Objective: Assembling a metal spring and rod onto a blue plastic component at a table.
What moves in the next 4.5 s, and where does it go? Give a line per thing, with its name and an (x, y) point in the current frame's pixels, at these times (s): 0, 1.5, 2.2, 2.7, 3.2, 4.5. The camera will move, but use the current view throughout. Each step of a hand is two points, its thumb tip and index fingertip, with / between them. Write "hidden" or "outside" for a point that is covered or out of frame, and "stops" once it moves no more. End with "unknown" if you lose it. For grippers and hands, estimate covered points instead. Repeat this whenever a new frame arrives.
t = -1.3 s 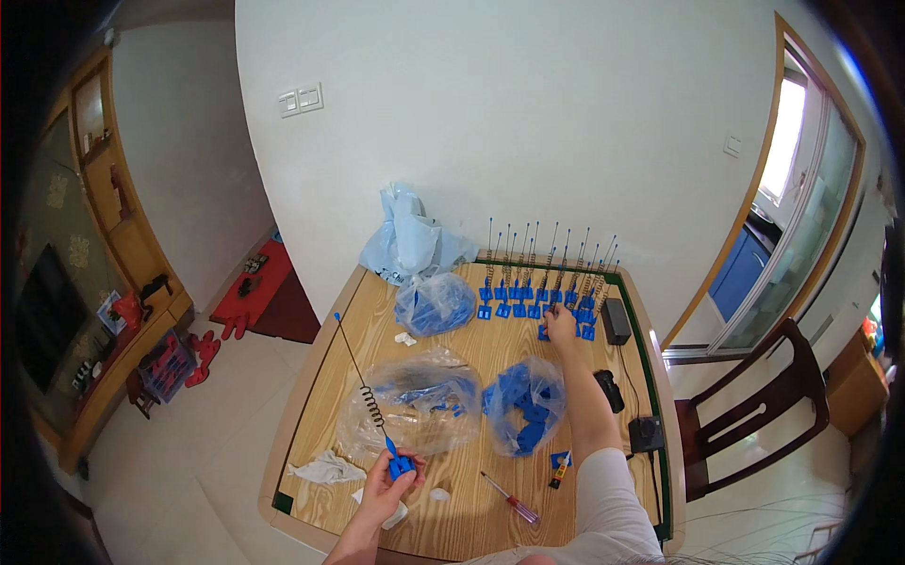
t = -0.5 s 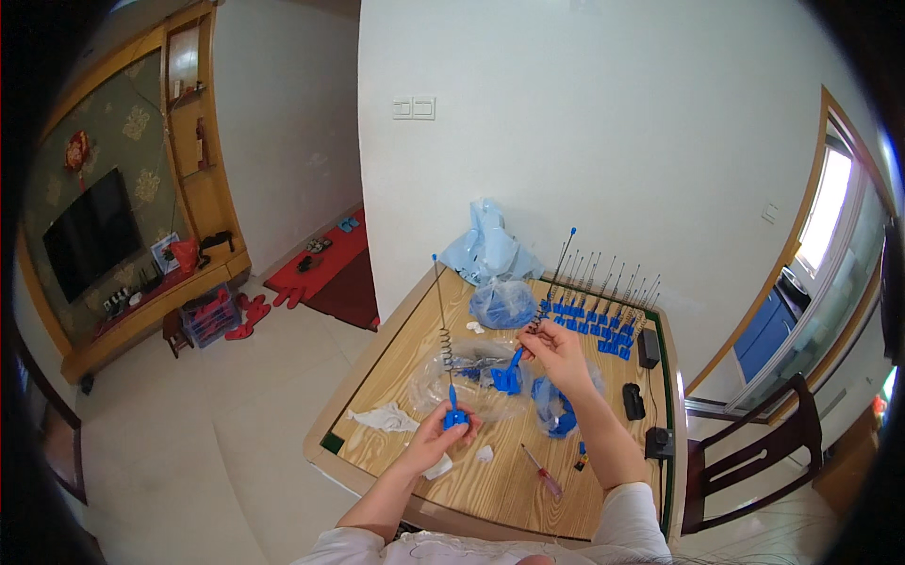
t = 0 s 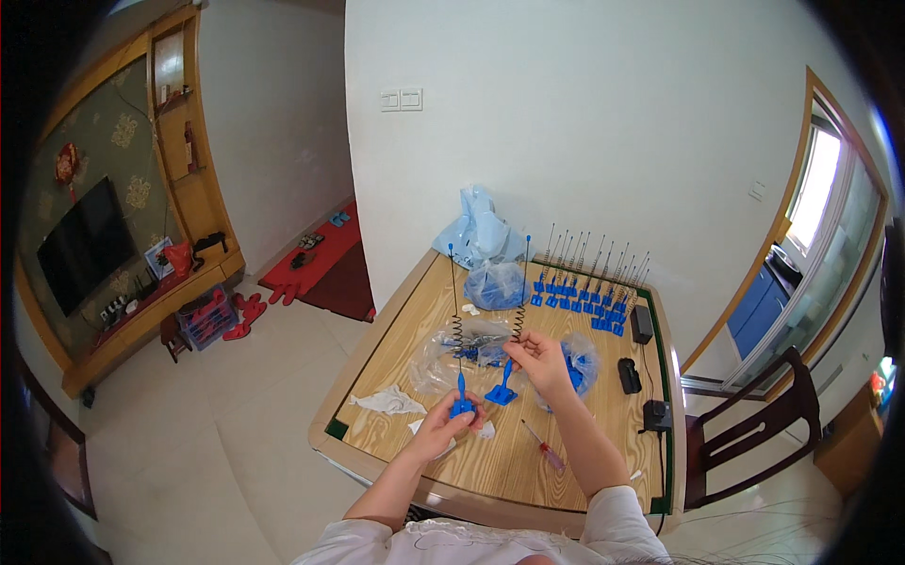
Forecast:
blue-based spring antenna: (461, 380) (462, 381) (472, 366) (473, 355) (473, 353) (499, 345)
blue-based spring antenna: (508, 369) (530, 343) (589, 309) stops
left hand: (472, 414)/(477, 401) (472, 414)/(477, 402) (482, 391)/(485, 383) (482, 379)/(487, 373) (476, 379)/(485, 372) (498, 362)/(507, 370)
right hand: (506, 346)/(509, 345) (541, 322)/(528, 318) (588, 305)/(595, 310) (593, 311)/(599, 307) (594, 317)/(592, 318) (509, 348)/(498, 348)

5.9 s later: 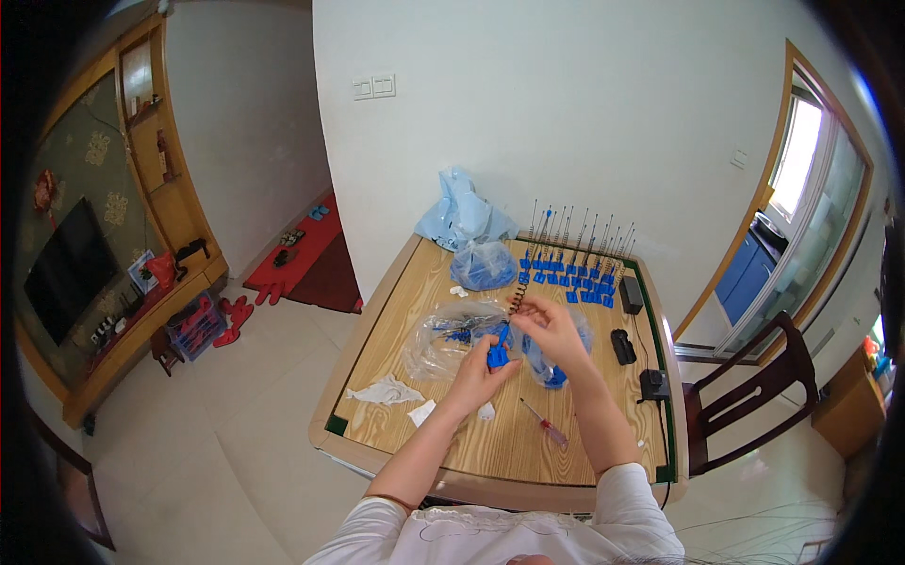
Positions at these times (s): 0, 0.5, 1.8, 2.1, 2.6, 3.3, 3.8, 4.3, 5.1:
blue-based spring antenna: (506, 329) (506, 336) (623, 264) (623, 265) (575, 273) (563, 282) stops
small white tissue scrap: (486, 411) (486, 411) (486, 411) (486, 411) (486, 411) (486, 411) (486, 411) (486, 411) (465, 435)
left hand: (519, 363)/(502, 350) (517, 367)/(499, 348) (415, 431)/(406, 416) (416, 432)/(408, 418) (416, 440)/(410, 427) (417, 440)/(414, 428) (415, 442)/(412, 431) (417, 439)/(413, 429) (422, 431)/(417, 419)
right hand: (519, 315)/(513, 306) (541, 279)/(535, 274) (646, 198)/(642, 204) (648, 198)/(644, 205) (590, 238)/(593, 239) (571, 259)/(574, 258) (581, 264)/(582, 262) (521, 344)/(513, 340) (476, 439)/(468, 427)

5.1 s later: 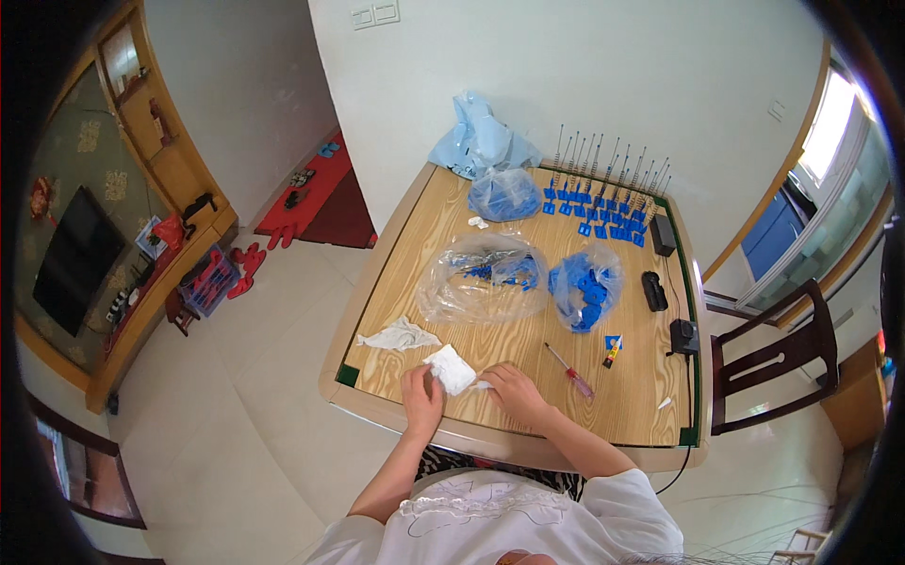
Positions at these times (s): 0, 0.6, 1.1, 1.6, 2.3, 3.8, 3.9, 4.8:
folded white tissue: (450, 369) (450, 369) (455, 377) (502, 355) (492, 358) (493, 370) (488, 374) (482, 380)
crumpled grayish-white wipe: (399, 336) (399, 336) (399, 336) (399, 336) (442, 412) (412, 375) stops
small white tissue scrap: (482, 384) (638, 348) stops
left hand: (436, 381)/(430, 368) (431, 384)/(425, 371) (444, 388)/(442, 378) (392, 365)/(388, 357) (442, 426)/(449, 414) (482, 365)/(480, 364) (480, 363)/(473, 369) (475, 366)/(473, 376)
right hand: (494, 389)/(485, 376) (635, 350)/(645, 341) (508, 373)/(510, 355) (511, 351)/(511, 354) (498, 361)/(499, 360) (496, 360)/(491, 356) (493, 363)/(488, 362) (488, 365)/(488, 364)

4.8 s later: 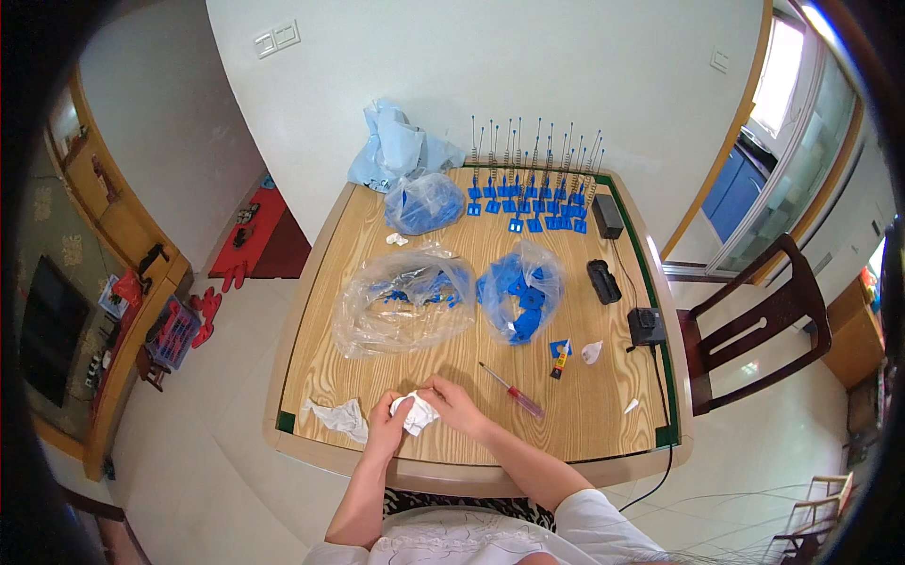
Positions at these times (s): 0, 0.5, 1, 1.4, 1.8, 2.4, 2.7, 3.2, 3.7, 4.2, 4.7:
folded white tissue: (416, 412) (407, 417) (412, 412) (410, 411) (408, 402) (406, 388) (383, 381) stops
crumpled grayish-white wipe: (341, 418) (341, 418) (341, 418) (341, 418) (341, 418) (341, 418) (342, 422) (353, 422) (378, 439) (354, 422) (349, 425)
left hand: (407, 399)/(406, 409) (402, 404)/(403, 405) (401, 405)/(401, 404) (410, 407)/(412, 403) (401, 402)/(406, 396) (335, 400)/(335, 400) (342, 423)/(339, 420) (340, 420)/(336, 416) (378, 437)/(376, 428) (351, 403)/(348, 396) (441, 449)/(446, 416)
right hand: (419, 396)/(420, 394) (415, 407)/(415, 402) (418, 403)/(420, 400) (421, 399)/(425, 400) (424, 394)/(422, 395) (419, 388)/(420, 385) (394, 397)/(394, 370) (380, 425)/(382, 418) (392, 434)/(398, 428) (419, 408)/(405, 402) (422, 428)/(405, 418)

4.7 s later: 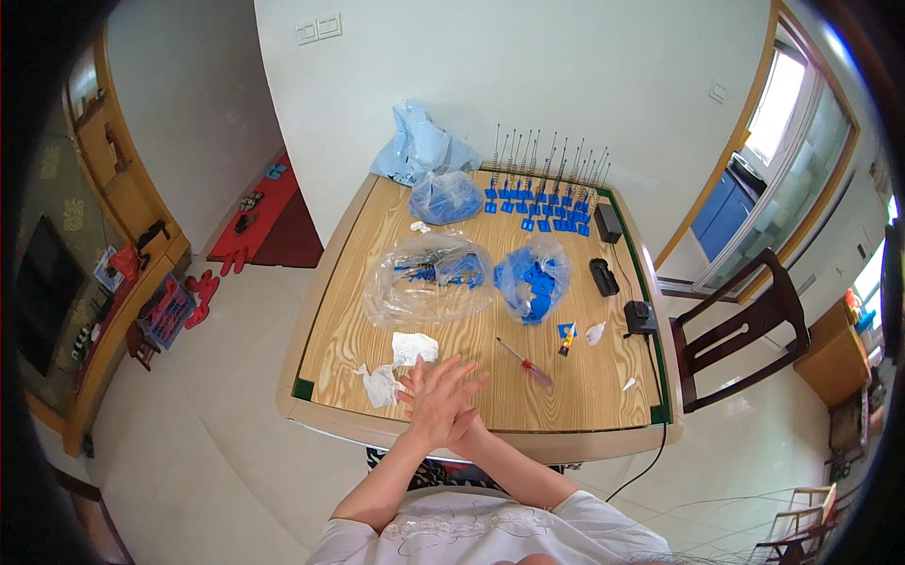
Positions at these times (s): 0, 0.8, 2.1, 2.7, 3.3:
red smartphone: hidden hidden hidden (522, 475) (503, 479)
left hand: (470, 405)/(478, 371) (376, 396)/(383, 402) (395, 398)/(400, 404) (431, 418)/(431, 416) (489, 500)/(519, 451)
right hand: (447, 391)/(429, 383) (529, 500)/(537, 489) (574, 480)/(582, 481) (550, 505)/(560, 512) (535, 491)/(545, 496)

